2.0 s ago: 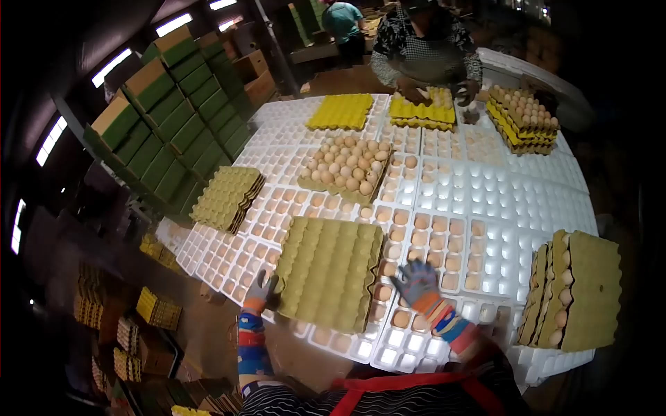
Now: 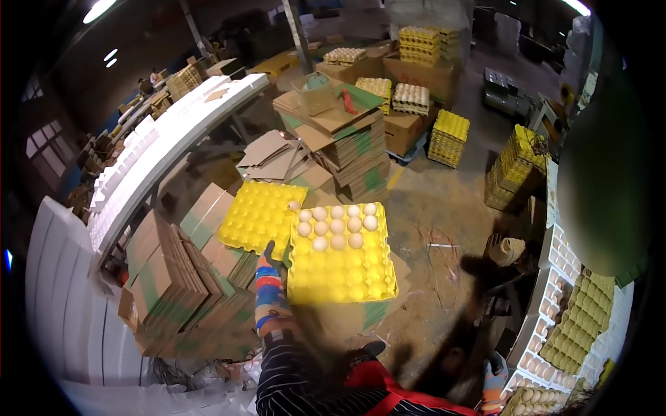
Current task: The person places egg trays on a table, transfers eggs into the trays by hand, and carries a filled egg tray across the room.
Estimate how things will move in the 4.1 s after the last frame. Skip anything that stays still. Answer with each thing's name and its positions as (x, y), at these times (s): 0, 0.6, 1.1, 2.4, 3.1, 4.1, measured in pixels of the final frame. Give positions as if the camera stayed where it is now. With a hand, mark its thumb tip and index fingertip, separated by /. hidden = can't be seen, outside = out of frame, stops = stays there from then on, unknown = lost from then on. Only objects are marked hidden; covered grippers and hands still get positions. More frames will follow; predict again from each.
yellow egg tray: (261, 217) (434, 160) (572, 396) hidden hidden hidden
left hand: (275, 249)/(274, 241) (435, 234)/(433, 223) (571, 372)/(585, 363) outside (545, 397)/(554, 389) (539, 408)/(547, 406)
right hand: (485, 363)/(494, 351) (512, 361)/(522, 349) unknown

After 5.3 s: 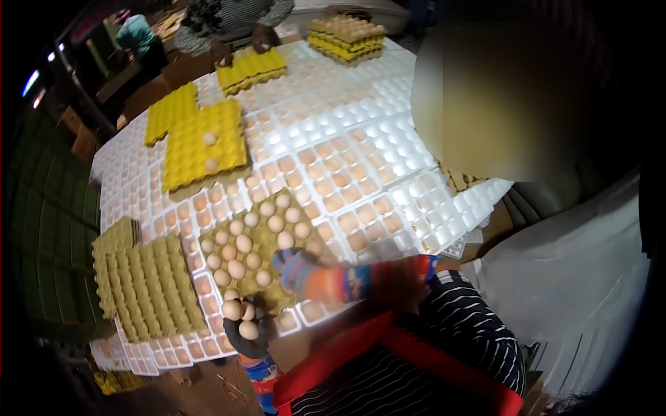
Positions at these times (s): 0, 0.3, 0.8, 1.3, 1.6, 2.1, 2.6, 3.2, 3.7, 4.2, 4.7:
handful of eggs: (241, 316) (274, 295) (401, 187) (427, 183) hidden hidden hidden hidden hidden hidden hidden
handful of eggs: (286, 266) (319, 257) (433, 177) hidden hidden hidden hidden hidden hidden hidden hidden
handful of eggs: hidden hidden hidden hidden hidden (284, 280) (291, 260) (281, 280) (379, 270) hidden hidden
handful of eggs: hidden hidden hidden hidden hidden (328, 258) (328, 238) (354, 209) (399, 260) hidden hidden
left hand: (236, 318)/(236, 299) (286, 300)/(273, 284) (410, 195)/(401, 180) (435, 193)/(436, 181) (376, 230)/(367, 210) (291, 282)/(274, 272) (293, 266)/(287, 251) (298, 296)/(284, 276) (386, 280)/(384, 260) (345, 288)/(339, 277) (270, 287)/(261, 272)
right hand: (295, 281)/(285, 272) (324, 264)/(320, 252) (430, 175)/(427, 162) (441, 164)/(435, 157) (409, 206)/(402, 196) (332, 262)/(320, 245) (318, 245)/(305, 230) (351, 225)/(353, 205) (399, 270)/(391, 255) (358, 245)/(349, 230) (250, 171)/(249, 171)

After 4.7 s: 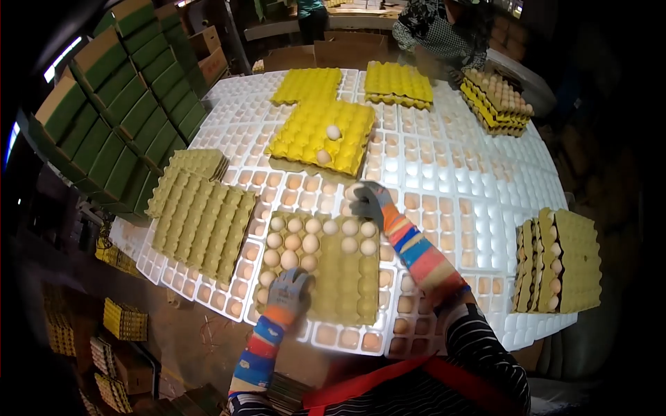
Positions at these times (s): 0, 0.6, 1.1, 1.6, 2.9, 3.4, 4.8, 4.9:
pale egg: (353, 193) (347, 148) stops
handful of eggs: hidden (298, 260) (303, 227) (312, 299) (350, 335) (448, 333) hidden hidden
handful of eggs: hidden hidden (363, 211) (376, 241) (391, 320) (469, 346) hidden hidden
left hand: (308, 294)/(309, 277) (310, 273)/(313, 257) (309, 245)/(314, 233) (315, 309)/(314, 292) (352, 345)/(350, 327) (448, 353)/(460, 334) (294, 277)/(290, 257) (291, 272)/(294, 251)
right hand: (355, 187)/(354, 185) (345, 233)/(346, 219) (360, 215)/(357, 211) (362, 241)/(359, 224) (382, 336)/(382, 324) (468, 347)/(479, 336) (376, 250)/(374, 230) (369, 233)/(364, 219)

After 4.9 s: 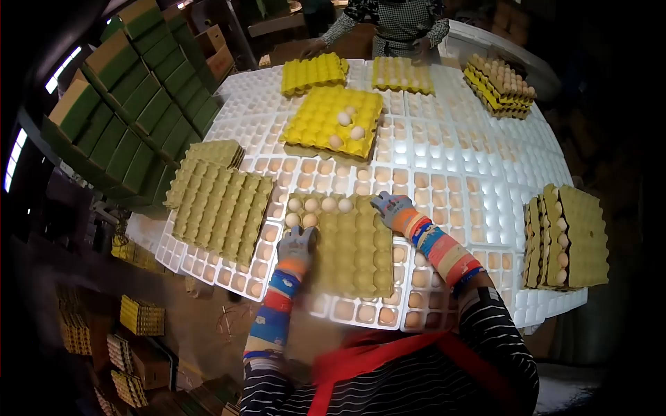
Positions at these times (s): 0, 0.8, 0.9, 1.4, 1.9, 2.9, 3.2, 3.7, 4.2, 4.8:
white egg: (344, 205) (347, 182) (343, 151) (341, 131) stops
handful of eggs: (299, 233) (297, 215) (304, 219) (257, 243) (278, 271) (521, 302) (537, 297) hidden hidden hidden
handful of eggs: hidden hidden hidden (309, 203) (327, 192) (534, 316) (543, 307) hidden hidden hidden
left hand: (310, 249)/(311, 229) (304, 222)/(307, 215) (309, 228)/(316, 215) (270, 249)/(268, 234) (289, 279)/(273, 265) (515, 317)/(527, 301) (537, 307)/(541, 293) (542, 309)/(550, 298) (317, 261)/(290, 254) (289, 235)/(275, 233)
right hand: (382, 210)/(376, 197) (340, 184)/(345, 167) (336, 152)/(342, 144) (306, 212)/(309, 197) (327, 211)/(329, 200) (535, 316)/(540, 307) (542, 310)/(549, 300) (547, 310)/(549, 304) (486, 291)/(488, 281) (293, 195)/(292, 190)

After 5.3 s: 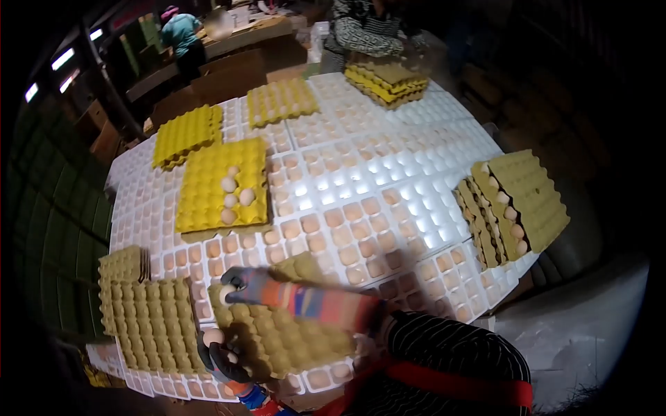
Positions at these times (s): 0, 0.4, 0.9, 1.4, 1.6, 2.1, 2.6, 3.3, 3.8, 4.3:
olive pulp egg tray: (281, 317) (281, 317) (281, 317) (281, 317) (281, 317) (269, 328) (255, 339) (165, 332) hidden hidden
olive pulp egg tray: (529, 198) (529, 198) (529, 198) (527, 200) (533, 192) (299, 325) (243, 336) (156, 324) (114, 285) (114, 285)
handful of eggs: (219, 343) (362, 195) (333, 189) hidden hidden hidden hidden hidden hidden hidden
handful of eggs: (227, 292) (386, 174) (372, 162) hidden hidden hidden hidden hidden hidden hidden
left hand: (222, 349)/(216, 338) (368, 199)/(354, 186) (344, 187)/(336, 179) (485, 209)/(472, 188) (492, 205)/(475, 178) (250, 353)/(226, 332) (191, 341)/(182, 332) (117, 330)/(119, 332) (102, 290)/(95, 282) (514, 261)/(521, 242)
right hand: (236, 297)/(230, 279) (382, 173)/(386, 167) (367, 168)/(368, 158) (551, 223)/(561, 220) (561, 214)/(555, 211) (366, 297)/(359, 270) (296, 332)/(289, 315) (184, 320)/(184, 317) (314, 312)/(308, 302) (544, 244)/(544, 228)

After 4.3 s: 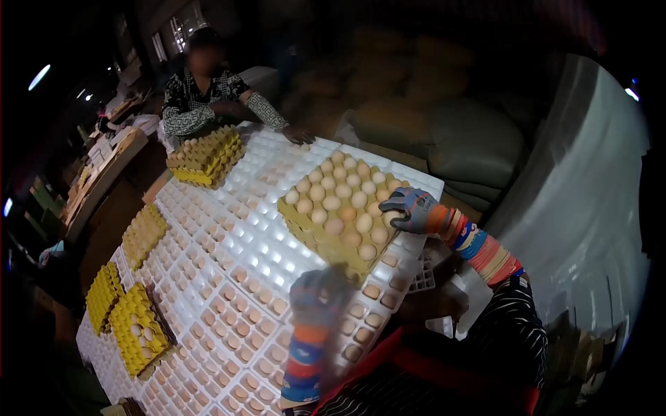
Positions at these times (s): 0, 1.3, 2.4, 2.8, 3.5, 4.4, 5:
handful of eggs: hidden (334, 225) (213, 235) hidden hidden hidden hidden
brown egg: (392, 216) (373, 181) (220, 217) hidden hidden hidden hidden
handful of eggs: hidden hidden hidden hidden hidden (304, 211) (277, 196)
handful of eggs: hidden hidden hidden hidden hidden (320, 177) (334, 160)
left hand: (337, 290)/(329, 269) (341, 241)/(325, 221) (222, 231)/(220, 228) (235, 238)/(227, 232) (235, 231)/(224, 222) (308, 214)/(298, 205) (299, 201)/(287, 193)
right hand: (392, 231)/(383, 213) (375, 171)/(374, 181) (220, 211)/(221, 219) (141, 283)/(141, 282) (312, 182)/(300, 172) (323, 179)/(312, 179) (332, 168)/(319, 170)

